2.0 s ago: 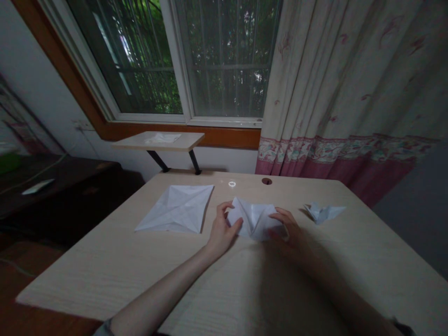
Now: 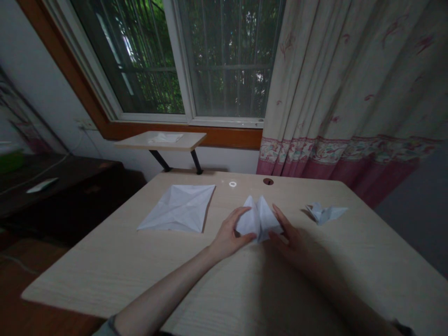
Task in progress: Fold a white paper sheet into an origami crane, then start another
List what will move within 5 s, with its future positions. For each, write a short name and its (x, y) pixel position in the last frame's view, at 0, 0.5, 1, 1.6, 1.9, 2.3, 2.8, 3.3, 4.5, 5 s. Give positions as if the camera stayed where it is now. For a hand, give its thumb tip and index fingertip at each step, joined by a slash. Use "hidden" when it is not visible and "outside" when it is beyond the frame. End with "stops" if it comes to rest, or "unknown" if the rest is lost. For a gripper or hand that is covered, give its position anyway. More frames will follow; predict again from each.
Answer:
partly folded white origami paper: (259, 219) (261, 225) (261, 229) (266, 221) (265, 222) (260, 233) (254, 237) (256, 228) stops
left hand: (254, 235)/(250, 208) (251, 229)/(254, 220) (253, 230)/(243, 210) (251, 231)/(245, 209) (247, 221)/(238, 203) (246, 219)/(241, 204) (247, 225)/(246, 210) (250, 229)/(254, 222) (242, 230)/(255, 222) (246, 238)/(255, 217)
right hand: (271, 231)/(273, 206) (274, 234)/(266, 217) (272, 237)/(265, 218) (282, 226)/(281, 203) (284, 220)/(282, 202) (282, 220)/(274, 210) (269, 240)/(255, 230) (269, 233)/(258, 222) (264, 244)/(259, 229) (271, 232)/(262, 227)

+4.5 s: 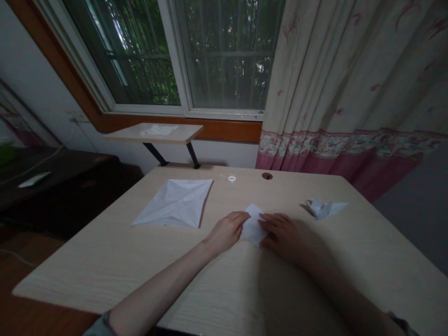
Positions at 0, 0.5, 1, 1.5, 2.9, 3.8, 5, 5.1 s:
left hand: (240, 225)/(252, 218) (243, 233)/(252, 213) (254, 239)/(254, 208) (254, 241)/(252, 223) (253, 241)/(251, 210) (253, 240)/(252, 210) (252, 243)/(254, 213) (252, 243)/(254, 213)
right hand: (261, 239)/(256, 224) (268, 227)/(260, 223) (271, 225)/(264, 217) (273, 222)/(268, 219) (277, 220)/(269, 211) (272, 227)/(265, 226) (272, 225)/(266, 222) (271, 226)/(264, 222)

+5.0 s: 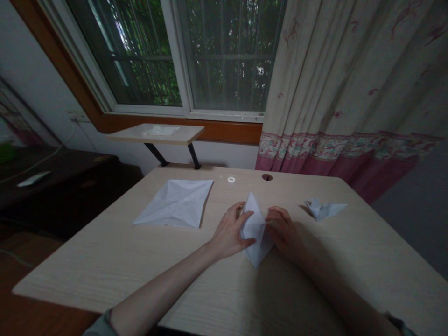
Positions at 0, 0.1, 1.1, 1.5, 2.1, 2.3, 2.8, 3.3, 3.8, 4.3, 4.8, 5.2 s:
partly folded white origami paper: (255, 230) (255, 230) (254, 232) (254, 232) (255, 233) (255, 233) (255, 234) (254, 238) (254, 240) stops
left hand: (252, 243)/(254, 213) (252, 243)/(254, 213) (251, 225)/(246, 207) (237, 211)/(240, 211) (247, 222)/(244, 215) (247, 226)/(245, 214) (245, 227)/(246, 211) (243, 217)/(248, 215) (245, 216)/(248, 216) (248, 228)/(251, 225) (256, 253)/(253, 228) (258, 266)/(253, 231)
right hand: (272, 225)/(266, 222) (271, 226)/(264, 223) (266, 229)/(257, 225) (268, 227)/(260, 221) (267, 224)/(266, 220) (267, 225)/(264, 220) (266, 226)/(264, 219) (268, 225)/(264, 222) (269, 225)/(263, 224) (264, 229)/(261, 230) stops

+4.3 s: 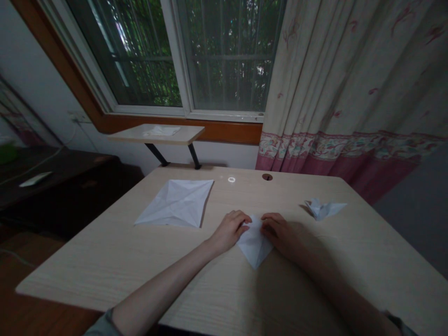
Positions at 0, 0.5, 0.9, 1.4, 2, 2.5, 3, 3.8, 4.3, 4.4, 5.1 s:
left hand: (249, 228)/(251, 225) (256, 253)/(254, 227) (259, 265)/(253, 231) (250, 229)/(251, 227) (249, 225)/(250, 230) (248, 226)/(248, 229) (238, 231)/(250, 228) (237, 234)/(250, 224) (242, 225)/(249, 216) (241, 224)/(248, 213) (256, 253)/(243, 241)
right hand: (265, 229)/(261, 230) (265, 229)/(262, 229) (265, 229)/(262, 229) (265, 228)/(262, 231) (263, 232)/(262, 230) (249, 256)/(256, 231) (264, 233)/(259, 232) (268, 234)/(259, 228) (268, 228)/(262, 225) (267, 226)/(263, 224) (268, 230)/(255, 219)

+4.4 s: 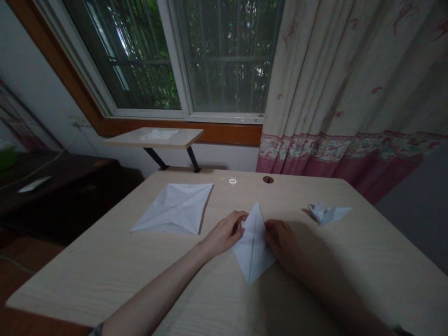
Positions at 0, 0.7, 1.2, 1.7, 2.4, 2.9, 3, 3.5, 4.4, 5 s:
partly folded white origami paper: (253, 245) (256, 246) (256, 246) (254, 249) (255, 242) (254, 233) (254, 233) (252, 236) stops
left hand: (241, 230)/(249, 218) (258, 260)/(244, 248) (254, 255)/(243, 250) (243, 239)/(249, 235) (256, 252)/(255, 233) (249, 239)/(251, 239) (248, 238)/(251, 239) (246, 240)/(249, 241) (254, 238)/(248, 236) (252, 240)/(247, 235)
right hand: (269, 232)/(264, 229) (270, 236)/(256, 224) (270, 237)/(254, 226) (266, 241)/(255, 229) (268, 239)/(255, 231) (273, 235)/(263, 231) (272, 236)/(263, 232) (267, 238)/(263, 240) (266, 234)/(265, 237) (270, 231)/(267, 234)

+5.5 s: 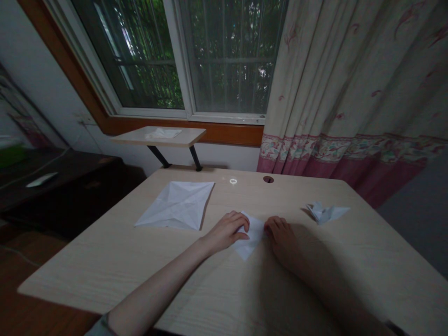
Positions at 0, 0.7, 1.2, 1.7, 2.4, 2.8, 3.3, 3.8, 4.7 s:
partly folded white origami paper: (251, 233) (251, 233) (250, 224) (255, 229) (255, 232) (253, 225) (255, 225) (257, 230) (257, 231)
left hand: (251, 238)/(247, 233) (250, 238)/(252, 233) (244, 226)/(248, 226) (250, 233)/(250, 226) (250, 240)/(251, 231) (246, 232)/(251, 230) (237, 228)/(250, 231) (245, 233)/(252, 234) (254, 239)/(250, 230)
right hand: (274, 230)/(267, 232) (275, 238)/(255, 225) (267, 235)/(260, 231) (267, 235)/(261, 236) (275, 233)/(264, 225) (271, 230)/(264, 228) (267, 233)/(261, 237) stops

